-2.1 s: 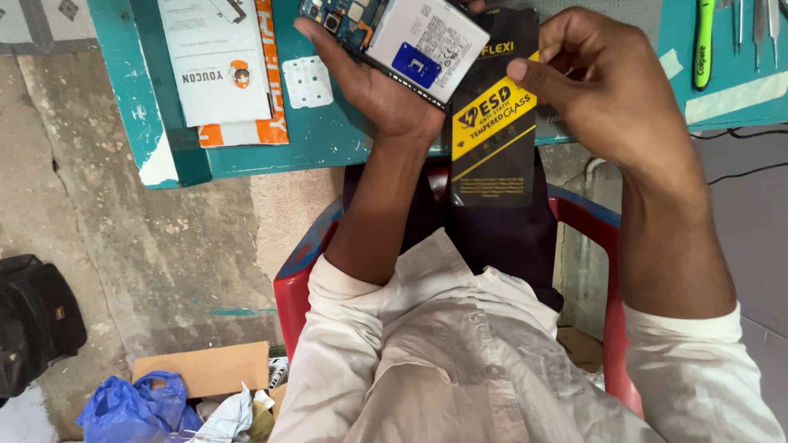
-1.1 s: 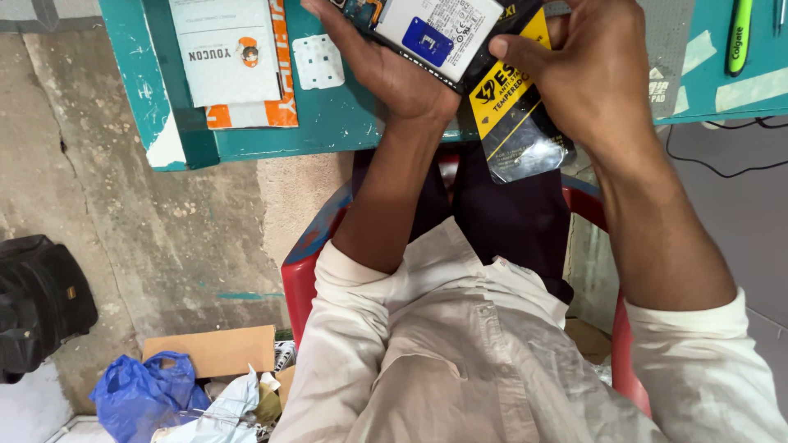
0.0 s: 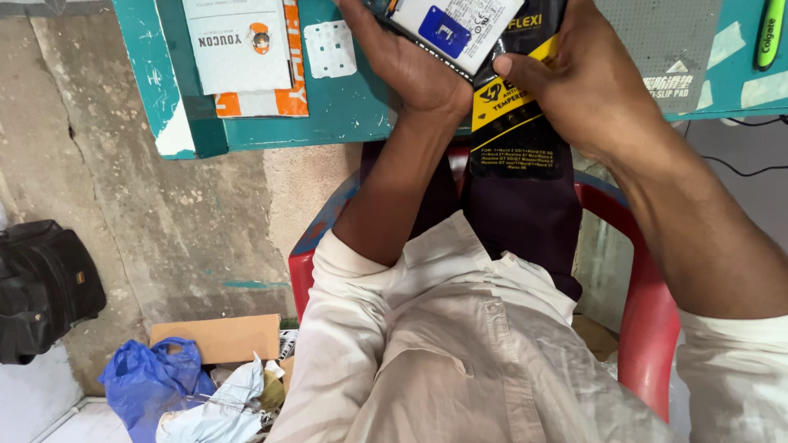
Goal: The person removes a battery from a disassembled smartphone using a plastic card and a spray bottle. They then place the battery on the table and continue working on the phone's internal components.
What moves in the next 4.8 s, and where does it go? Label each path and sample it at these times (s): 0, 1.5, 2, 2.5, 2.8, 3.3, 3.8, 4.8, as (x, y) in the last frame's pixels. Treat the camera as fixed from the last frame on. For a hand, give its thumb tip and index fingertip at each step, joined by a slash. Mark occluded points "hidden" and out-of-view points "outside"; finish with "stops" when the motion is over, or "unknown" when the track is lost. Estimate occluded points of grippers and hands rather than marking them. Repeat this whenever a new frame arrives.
opened smartphone with orange flex cable: (406, 12) (431, 14) (467, 29) (513, 39) (517, 44) (518, 42) (522, 33) (494, 21)
white phone battery with blue sticker: (458, 22) (470, 28) (497, 49) (525, 77) (523, 91) (521, 90) (523, 85) (506, 46)
black and yellow plastic card: (517, 84) (525, 89) (561, 91) (591, 70) (593, 66) (593, 61) (582, 56) (565, 26)
left hand: (351, 10)/outside (352, 8)/outside (383, 21)/(503, 1) (444, 45)/(541, 24) (447, 48)/(552, 14) (457, 53)/(541, 39) (467, 54)/(544, 30) (434, 10)/outside
right hand: (496, 59)/(523, 7) (509, 60)/outside (569, 29)/(571, 25) (595, 25)/(598, 17) (625, 9)/(594, 25) (641, 31)/(582, 24) (602, 17)/(574, 21) (489, 66)/outside

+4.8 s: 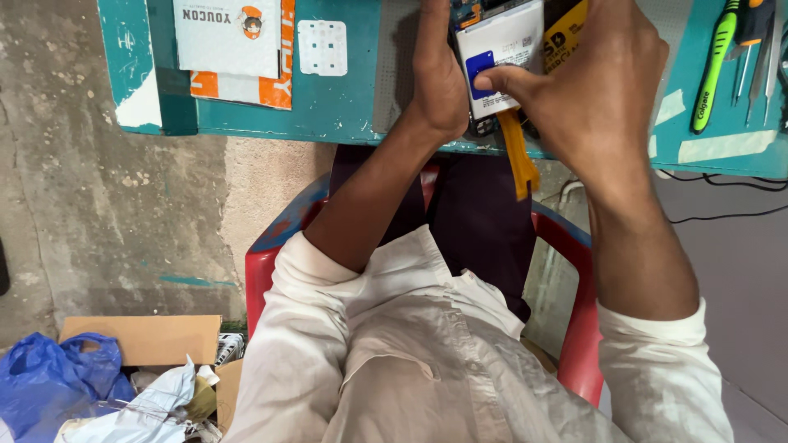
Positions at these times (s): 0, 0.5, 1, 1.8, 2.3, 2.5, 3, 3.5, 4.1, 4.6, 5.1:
opened smartphone with orange flex cable: (490, 34) (490, 35) (491, 36) (488, 35) (488, 36) (487, 36) (490, 35) (477, 37) (473, 35) (444, 33) (447, 29)
white phone battery with blue sticker: (502, 58) (501, 57) (499, 56) (495, 53) (493, 53) (493, 53) (500, 47) (566, 49) (572, 35) (577, 23) (582, 22)
black and yellow plastic card: (565, 44) (565, 38) (565, 33) (562, 33) (560, 34) (561, 34) (571, 66) (581, 96) hidden hidden outside
left hand: (436, 12)/outside (444, 12)/outside (434, 7)/outside (442, 11)/outside (464, 21)/outside (474, 26)/outside (464, 17)/outside outside outside outside outside
right hand: (487, 73)/(566, 7) (488, 66)/(547, 26) (486, 62)/(538, 21) (474, 74)/(545, 17) (477, 63)/(536, 23) (475, 61)/(531, 23) (481, 56)/(543, 11) (548, 40)/(580, 13) (652, 21)/(638, 3) (650, 17)/(646, 9) outside

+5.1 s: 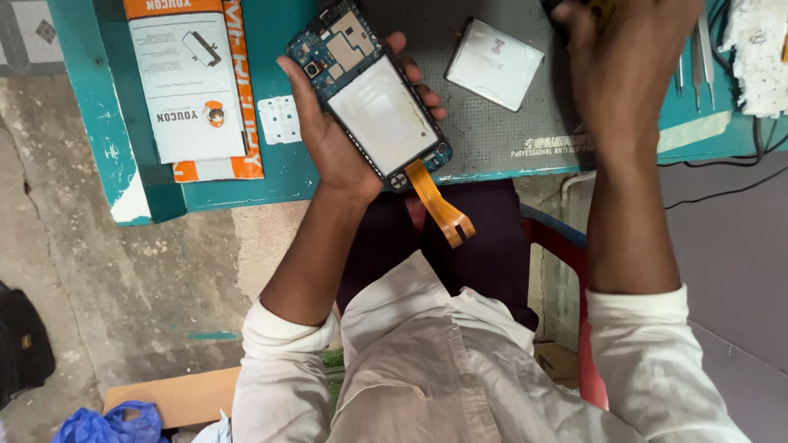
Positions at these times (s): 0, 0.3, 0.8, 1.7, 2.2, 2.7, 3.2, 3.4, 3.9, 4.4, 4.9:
opened smartphone with orange flex cable: (368, 97) (357, 97) (352, 107) (351, 109) (357, 104) (357, 108) (355, 105) (359, 106) (364, 106) stops
white phone battery with blue sticker: (495, 64) (496, 65) (486, 86) (480, 93) (484, 74) (474, 83) (447, 92) stops
black and yellow plastic card: (593, 12) (597, 46) stops
left hand: (277, 74)/(398, 48) (261, 87)/(374, 47) (256, 97)/(368, 57) (256, 99)/(368, 56) (261, 91)/(377, 57) (262, 97)/(376, 62) (258, 99)/(373, 57) (261, 90)/(382, 55) (272, 86)/(391, 54) (274, 89)/(396, 60) (277, 80)/(387, 65)
right hand: (568, 15)/outside (491, 98)/(523, 23) (518, 75)/(511, 86) (481, 4)/(498, 63) (466, 114)/(499, 49) (452, 114)/(453, 85) outside/(522, 61) outside/(499, 63) outside/(511, 72) outside/(507, 77) (503, 11)/(499, 74)

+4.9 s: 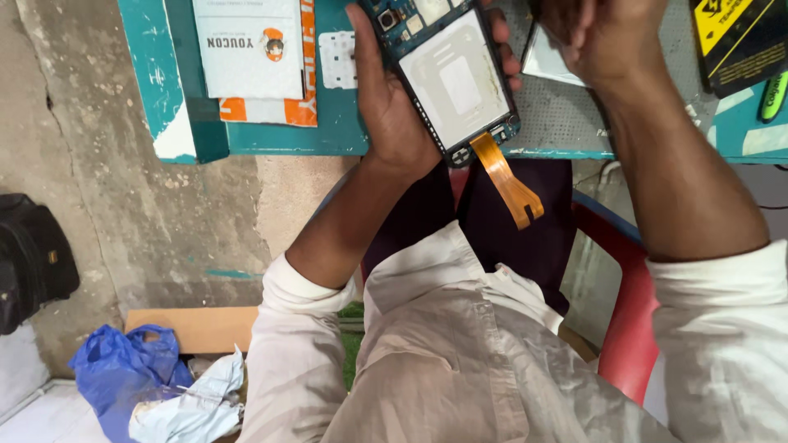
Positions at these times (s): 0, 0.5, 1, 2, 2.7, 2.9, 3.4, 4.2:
white phone battery with blue sticker: (554, 55) (554, 55) (554, 55) (625, 29) (628, 19) stops
left hand: (342, 25)/(473, 15) (344, 33)/(473, 22) (333, 32)/(470, 7) stops
right hand: outside/(588, 39) outside/(641, 29) outside/(546, 66) (580, 61)/outside outside/(652, 8) outside/(568, 19) outside/(585, 10) outside/(636, 5)

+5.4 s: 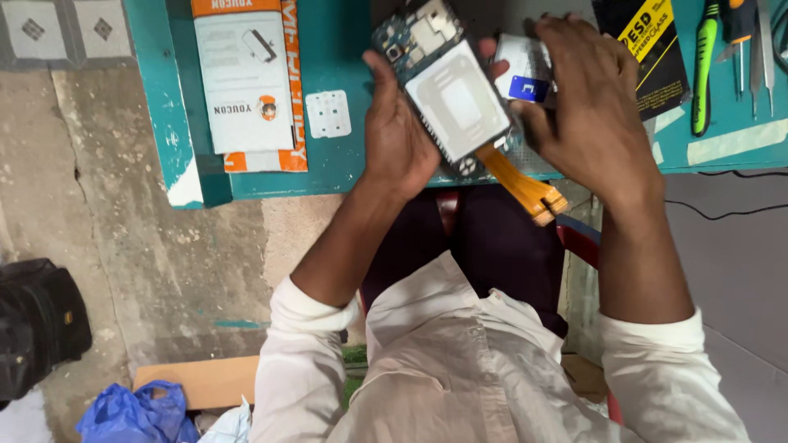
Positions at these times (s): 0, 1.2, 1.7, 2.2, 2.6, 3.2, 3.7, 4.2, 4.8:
opened smartphone with orange flex cable: (443, 84) (443, 67) (449, 87) stops
white phone battery with blue sticker: (527, 69) (557, 65) (490, 27) (477, 17) (481, 40) (483, 44) (353, 45) (362, 69) (358, 73)
left hand: (362, 55)/(455, 32) (432, 45)/outside (470, 45)/(470, 29) (477, 60)/outside (451, 48)/(465, 15) (469, 54)/(467, 9) (331, 26)/(335, 45) (355, 54)/(342, 47) (367, 66)/(313, 28)
right hand: (512, 107)/(545, 29) (554, 71)/(590, 62) (504, 34)/(512, 18) (500, 48)/(503, 13) (477, 57)/(491, 11) (481, 50)/(481, 28) (529, 41)/(541, 9) (523, 59)/(527, 31) (518, 56)/(524, 37)

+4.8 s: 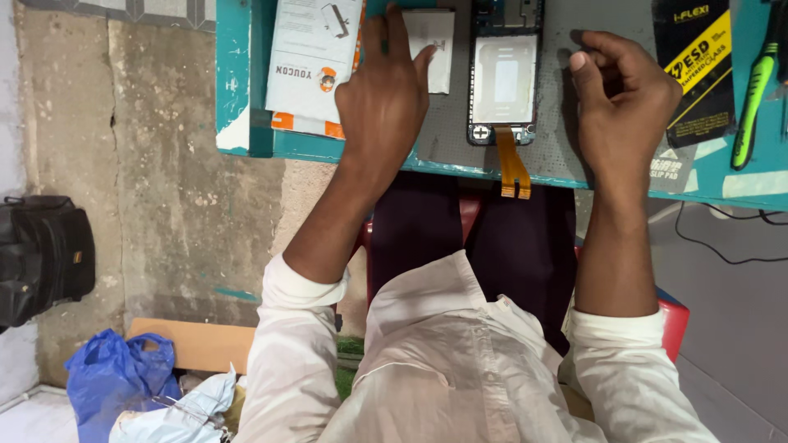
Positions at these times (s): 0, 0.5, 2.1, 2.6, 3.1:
left hand: (433, 48)/(391, 4) (345, 102)/(322, 69) (581, 31)/outside unknown
right hand: (578, 60)/(588, 42) (581, 63)/(590, 37) (594, 56)/(606, 35) (592, 61)/(605, 41) (600, 62)/(605, 43)

